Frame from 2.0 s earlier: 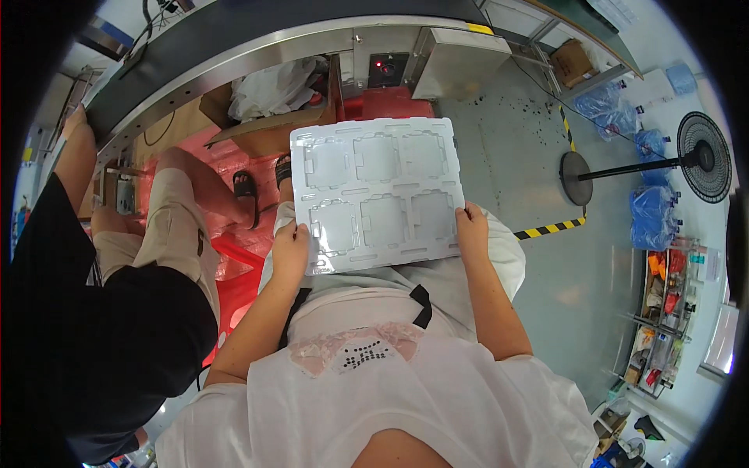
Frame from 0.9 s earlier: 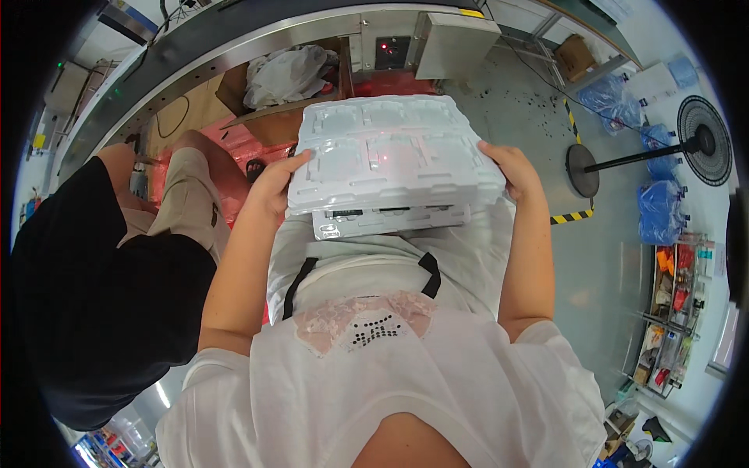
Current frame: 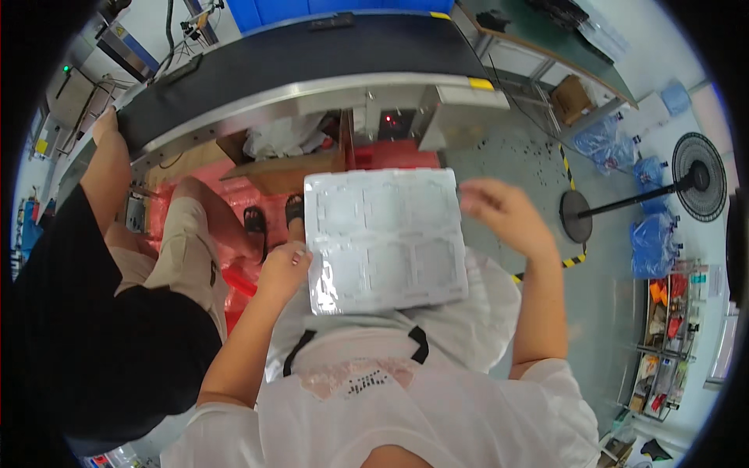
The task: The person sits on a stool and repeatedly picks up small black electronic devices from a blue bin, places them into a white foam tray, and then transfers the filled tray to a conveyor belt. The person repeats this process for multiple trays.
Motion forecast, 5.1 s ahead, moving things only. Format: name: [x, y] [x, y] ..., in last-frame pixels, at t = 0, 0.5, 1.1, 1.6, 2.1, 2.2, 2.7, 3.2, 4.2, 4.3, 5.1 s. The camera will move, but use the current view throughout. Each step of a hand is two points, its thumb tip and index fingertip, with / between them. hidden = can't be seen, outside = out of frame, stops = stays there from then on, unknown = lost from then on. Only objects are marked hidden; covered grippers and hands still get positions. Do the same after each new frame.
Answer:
black L-shaped battery: [331, 21] [393, 20] [385, 191] [384, 210] stops
black L-shaped battery: [181, 70] [242, 43] [287, 112] [344, 199] [342, 218] [343, 220] [346, 214] [337, 211] stops
black L-shaped battery: hidden [131, 100] [131, 100] [131, 100] [131, 100] [141, 93] [237, 42] [354, 19] [436, 257] [437, 261] [433, 263]
black L-shaped battery: hidden hidden hidden hidden hidden hidden [142, 93] [142, 93] [242, 62] [256, 59] [344, 280]
left hand: [310, 254]/[302, 249] [233, 34]/[200, 37] [304, 27]/[279, 26] [342, 216]/[346, 155] [337, 236]/[352, 193] [337, 236]/[351, 193] [345, 232]/[351, 195] [278, 106]/[270, 74] unknown
right hand: [466, 207]/[466, 191] [418, 24]/[406, 6] [400, 195]/[410, 207] [394, 218]/[409, 228] [405, 199]/[418, 207] [403, 187]/[417, 194] [326, 10]/outside [364, 13]/[364, 1] [448, 233]/[451, 237] [450, 250]/[457, 256] [429, 282]/[447, 271]

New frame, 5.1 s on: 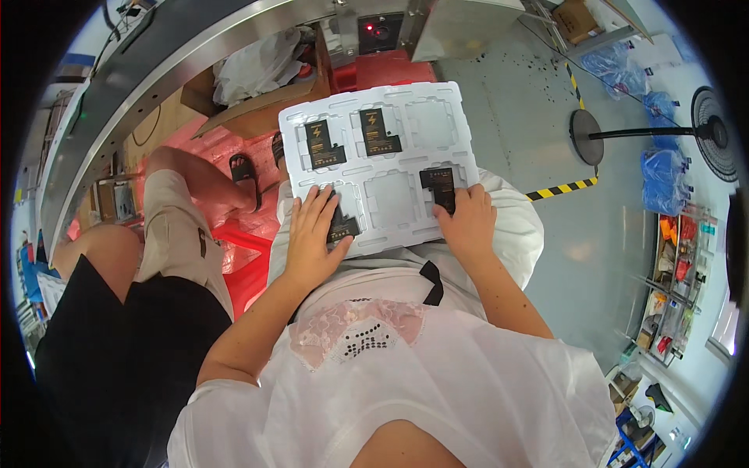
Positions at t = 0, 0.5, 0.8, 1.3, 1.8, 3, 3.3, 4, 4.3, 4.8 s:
white six-slot tray: hidden hidden [77, 133] [77, 133] [77, 133] [77, 133] [77, 133] [296, 46] [345, 153] [382, 192]
black L-shaped battery: [440, 190] [439, 167] [443, 114] [429, 125] [429, 124] [429, 124] [429, 124] [429, 124] hidden hidden
black L-shaped battery: hidden hidden hidden hidden outside [443, 181] [441, 188] [445, 194] hidden hidden
left hand: [347, 239]/[338, 196] [336, 223]/[296, 187] stops
right hand: [438, 212]/[458, 198] [456, 169]/[461, 152] [450, 109]/[439, 99] [444, 120]/[428, 92] outside [452, 195]/[469, 201] [456, 210]/[469, 203] [467, 164]/[465, 147] [462, 150]/[453, 122] [466, 163]/[473, 156]

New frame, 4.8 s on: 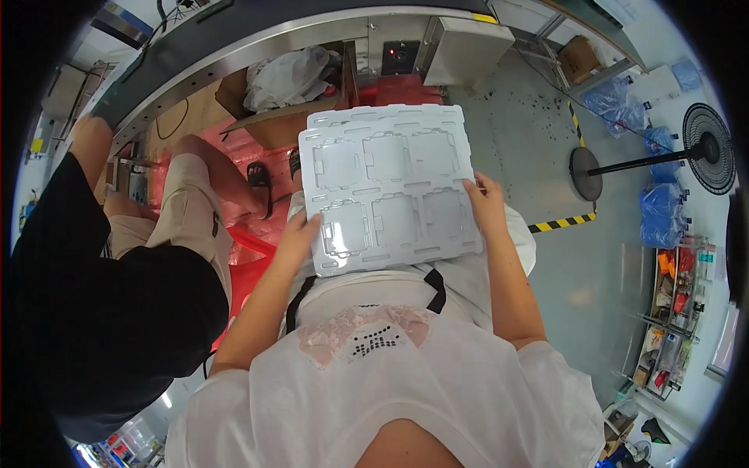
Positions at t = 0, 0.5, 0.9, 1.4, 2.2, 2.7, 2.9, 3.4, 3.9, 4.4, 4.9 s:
white six-slot tray: [390, 197] [391, 177] stops
black L-shaped battery: hidden hidden hidden outside [398, 143] [390, 144] stops
black L-shaped battery: hidden [158, 45] [158, 45] [209, 33] [336, 33] [349, 149] [347, 150] [341, 146] stops
black L-shaped battery: hidden hidden [121, 77] [121, 77] [121, 77] hidden hidden hidden hidden [386, 9] [439, 142]
black L-shaped battery: hidden hidden hidden hidden hidden hidden hidden hidden [183, 24] [241, 16] [306, 18]
left hand: [314, 216]/[309, 206] [325, 196]/[320, 181] [328, 204]/[319, 197] outside [339, 56]/[318, 9] [339, 170]/[349, 134] [335, 175]/[347, 146] [351, 172]/[313, 133] [318, 102]/[293, 62] outside/[207, 1] [321, 33]/[298, 0]
right hand: [466, 180]/[473, 177] [469, 170]/[470, 178] [468, 147]/[488, 169] outside [397, 150]/[418, 163] [401, 166]/[406, 155] [405, 155]/[407, 140] outside outside [428, 34]/[445, 30] [448, 153]/[464, 164]

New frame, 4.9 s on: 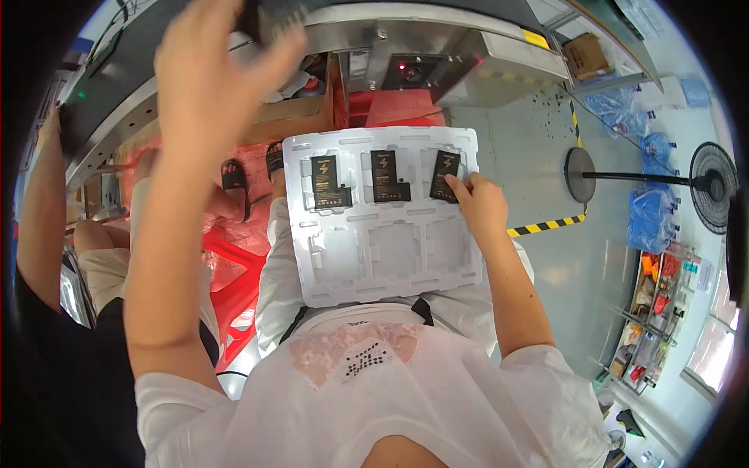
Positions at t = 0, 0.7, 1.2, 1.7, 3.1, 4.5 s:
white six-slot tray: hidden hidden [34, 256] [34, 256] [34, 256] [346, 34]
black L-shaped battery: [269, 18] [337, 265] [339, 258] [340, 257] [339, 272] [339, 272]
left hand: [295, 40]/outside [331, 289]/[338, 244] [332, 279]/[338, 244] [335, 283]/[351, 249] [387, 272]/[400, 227] [258, 42]/[311, 29]
right hand: [451, 180]/[468, 193] [450, 191]/[460, 165] [445, 210]/[450, 189] outside [450, 252]/[465, 256] [455, 190]/[459, 171]

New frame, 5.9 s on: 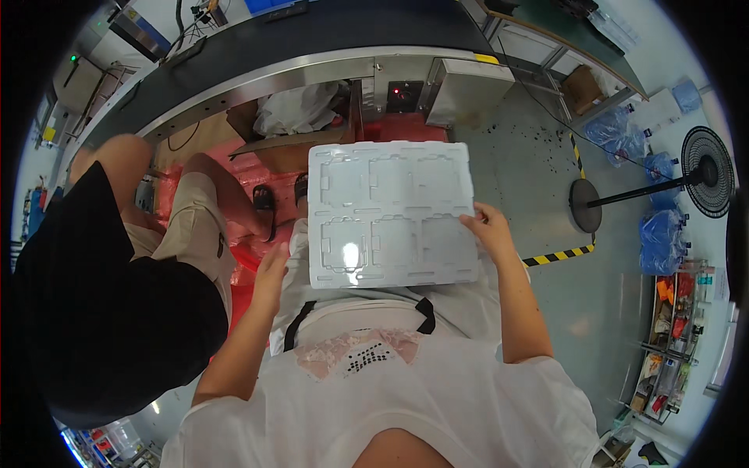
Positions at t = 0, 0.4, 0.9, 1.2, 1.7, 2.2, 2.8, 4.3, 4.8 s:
black L-shaped battery: [287, 12] [287, 12] [287, 12] [416, 5] [423, 78] [392, 179] stops
black L-shaped battery: [185, 54] [185, 54] [185, 54] [238, 48] [346, 57] [344, 183] [349, 187] [345, 181] [345, 181]
black L-shaped battery: [130, 94] [130, 94] [130, 94] [130, 94] [130, 94] [130, 94] hidden [440, 172] [437, 176]
black L-shaped battery: hidden hidden hidden [164, 62] [164, 62] [164, 62] [164, 62] [375, 85] [345, 242]
left hand: [286, 245]/[288, 243] [317, 230]/[317, 226] [284, 75]/[282, 61] [325, 6]/[282, 1] [346, 69]/[328, 22] [336, 201]/[346, 158] [344, 207]/[352, 176] [369, 102]/[369, 48] [337, 262]/[357, 218]
right hand: [465, 217]/[473, 205] [461, 215]/[466, 209] [435, 24]/[429, 8] [438, 9]/outside [437, 96]/[464, 108] [396, 192]/[419, 199] [402, 47]/[419, 58] [452, 182]/[459, 200] [446, 199]/[460, 187]

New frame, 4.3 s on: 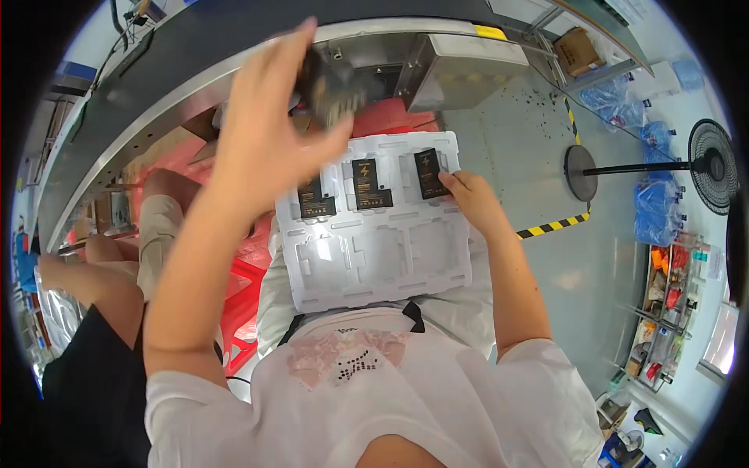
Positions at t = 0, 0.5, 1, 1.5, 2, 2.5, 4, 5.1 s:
white six-slot tray: hidden [35, 270] [35, 270] [35, 270] [35, 270] [35, 270] [35, 270] [350, 235]
black L-shaped battery: [331, 88] [324, 265] [331, 266] [317, 265] [317, 265] [317, 265] [317, 265] hidden
black L-shaped battery: [136, 53] [136, 53] hidden hidden hidden [440, 243] [431, 246] hidden
black L-shaped battery: hidden hidden [115, 74] [115, 74] [241, 165] [379, 258] [380, 248] hidden
left hand: [328, 105]/[319, 27] [318, 285]/[333, 239] [324, 289]/[337, 255] [307, 204]/[307, 171] outside [380, 278]/[384, 228] [375, 260]/[372, 235] [233, 227]/[247, 215]
right hand: [442, 177]/[451, 195] [436, 198]/[453, 183] [442, 184]/[447, 175] outside outside [453, 250]/[463, 260] [442, 212]/[461, 182] [446, 299]/[433, 285]

